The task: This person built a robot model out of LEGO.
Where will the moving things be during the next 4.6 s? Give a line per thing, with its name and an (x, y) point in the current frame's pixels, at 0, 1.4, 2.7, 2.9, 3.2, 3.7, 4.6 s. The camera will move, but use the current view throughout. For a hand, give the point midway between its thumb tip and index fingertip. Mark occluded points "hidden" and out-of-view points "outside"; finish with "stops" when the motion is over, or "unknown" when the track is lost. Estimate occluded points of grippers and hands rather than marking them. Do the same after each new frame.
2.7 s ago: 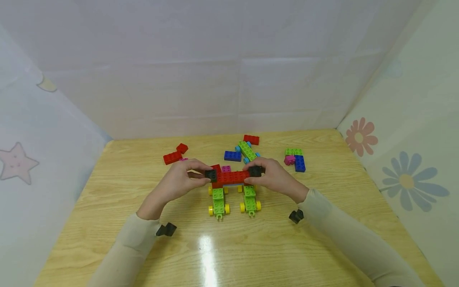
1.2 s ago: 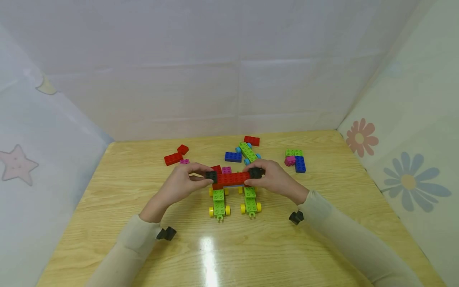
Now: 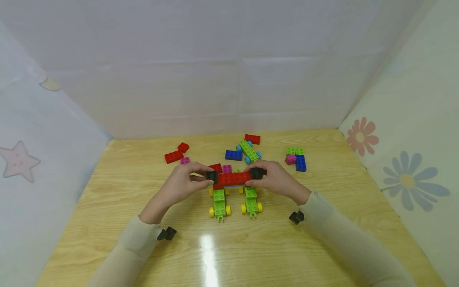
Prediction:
LEGO robot model with red beam and green yellow-wheeled bases: (233, 183) (235, 186) (257, 189) (260, 189) stops
small black square brick: (212, 177) (212, 181) (235, 183) (238, 184) stops
left hand: (207, 179) (207, 183) (224, 172) (227, 172) stops
right hand: (239, 178) (240, 182) (262, 183) (265, 184) stops

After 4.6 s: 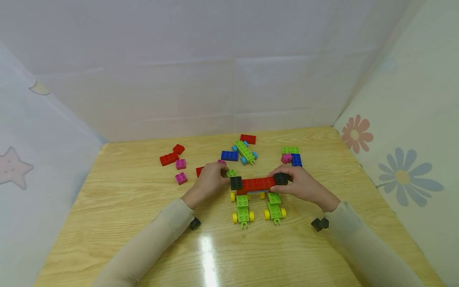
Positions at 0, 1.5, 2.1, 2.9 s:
LEGO robot model with red beam and green yellow-wheeled bases: (258, 188) (243, 183) (230, 181) (226, 180)
small black square brick: (236, 183) (222, 178) (214, 175) (203, 172)
small lime green square brick: (232, 173) (217, 157) (220, 166) (220, 172)
left hand: (225, 176) (209, 158) (212, 167) (212, 174)
right hand: (264, 184) (249, 179) (234, 175) (230, 175)

